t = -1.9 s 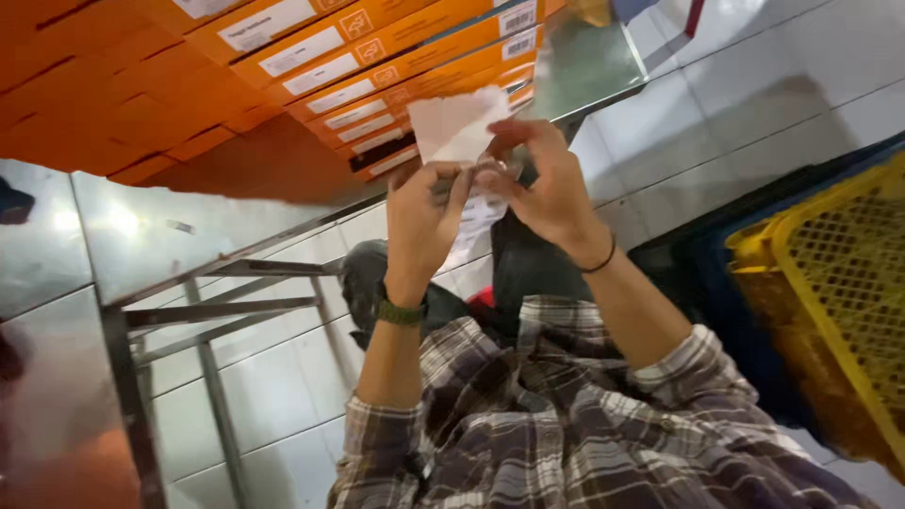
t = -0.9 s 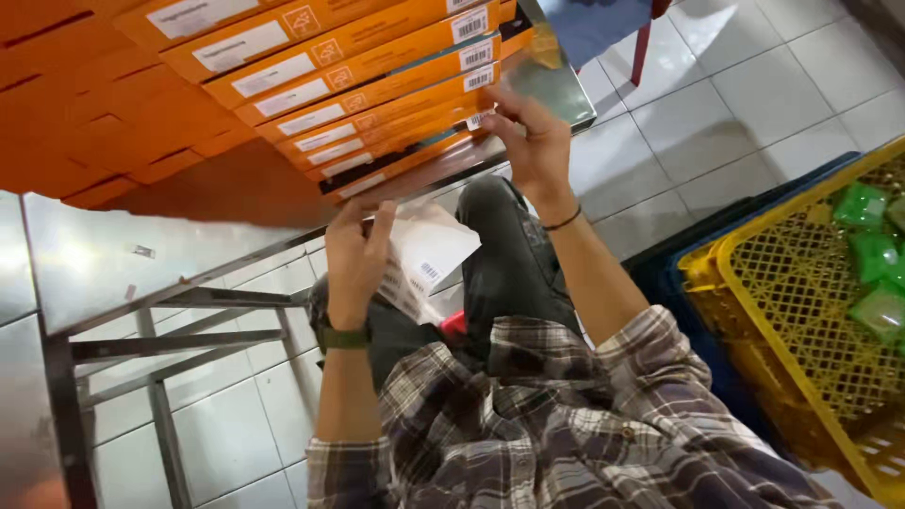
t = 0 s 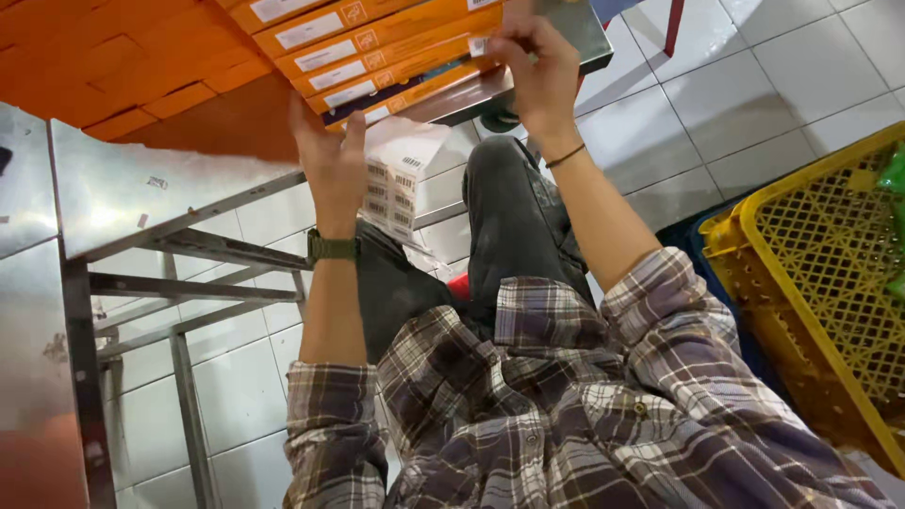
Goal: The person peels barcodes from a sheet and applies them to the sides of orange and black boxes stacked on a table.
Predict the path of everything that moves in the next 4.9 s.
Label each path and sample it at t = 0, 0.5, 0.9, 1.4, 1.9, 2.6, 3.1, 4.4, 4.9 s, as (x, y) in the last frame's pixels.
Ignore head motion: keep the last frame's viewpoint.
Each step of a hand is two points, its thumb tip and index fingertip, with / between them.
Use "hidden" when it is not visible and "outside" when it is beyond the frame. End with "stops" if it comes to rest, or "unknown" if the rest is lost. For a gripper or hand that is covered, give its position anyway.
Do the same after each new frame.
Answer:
white barcode label sheet: (396, 181) (398, 183) (399, 183) (400, 185) (401, 184) (418, 189) (455, 174) (458, 187) (456, 188)
small barcode sticker: (479, 45) (483, 37) (481, 27) (481, 28) (479, 25) (488, 17) stops
left hand: (356, 118)/(298, 94) (361, 119)/(315, 86) (365, 123)/(313, 87) (365, 123)/(314, 89) (363, 124)/(312, 87) (366, 139)/(321, 122) (466, 174)/(462, 155) (465, 187)/(444, 140) (460, 189)/(437, 145)
right hand: (496, 39)/(499, 36) (494, 30)/(501, 35) (492, 21)/(494, 23) (492, 19)/(494, 18) (485, 14)/(496, 22) (491, 96)/(493, 82) (481, 177)/(488, 140) (491, 157)/(490, 151) (487, 160)/(492, 149)

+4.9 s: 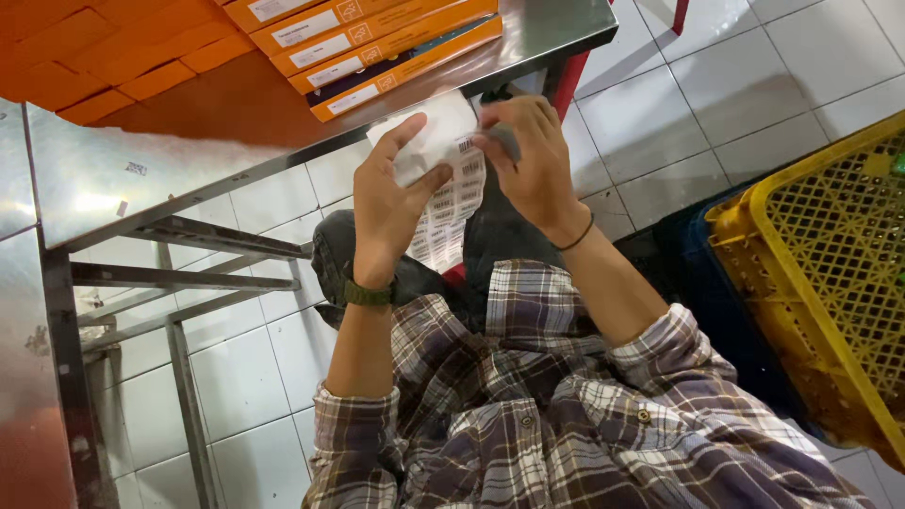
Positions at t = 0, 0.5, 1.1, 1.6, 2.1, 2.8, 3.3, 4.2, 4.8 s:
white barcode label sheet: (444, 173) (436, 169) (419, 180) (418, 189) (420, 186) (429, 159) (431, 160) (424, 153) (426, 151)
small barcode sticker: (468, 144) (448, 160) (477, 17) (475, 12) (477, 8) outside stops
left hand: (448, 173)/(424, 126) (442, 158)/(403, 119) (409, 165)/(376, 132) (407, 168)/(374, 137) (401, 168)/(368, 137) (422, 143)/(388, 105) (399, 128)/(380, 99) (394, 119)/(373, 97) (386, 115)/(366, 92)
right hand: (477, 142)/(481, 130) (458, 168)/(466, 166) (490, 15)/outside (486, 12)/outside (482, 6)/outside (458, 106)/(451, 95) (436, 152)/(431, 142) (431, 143)/(432, 144) (435, 138)/(433, 135)

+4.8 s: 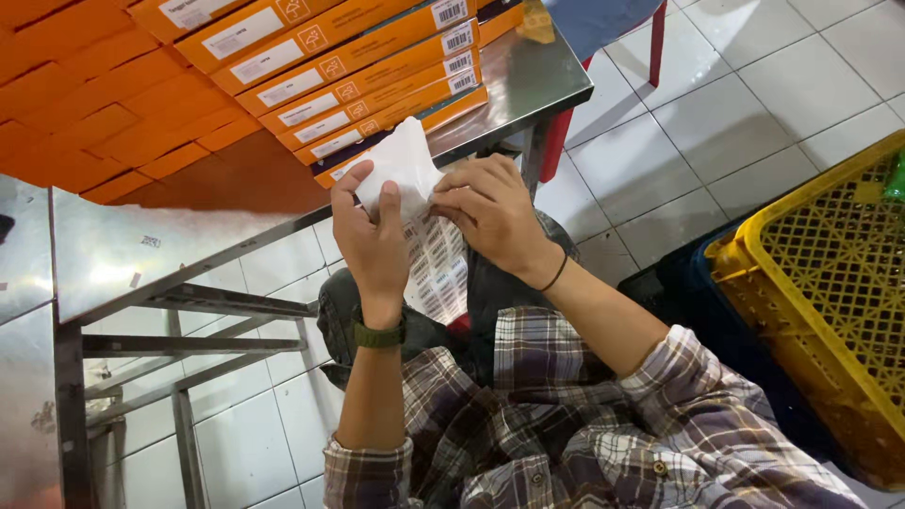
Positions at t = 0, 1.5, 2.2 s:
white barcode label sheet: (424, 219) (439, 203) (433, 218)
left hand: (385, 189)/(367, 170) (415, 210)/(346, 163) (432, 234)/(365, 181)
right hand: (432, 206)/(430, 204) (451, 197)/(472, 140) (436, 217)/(440, 207)

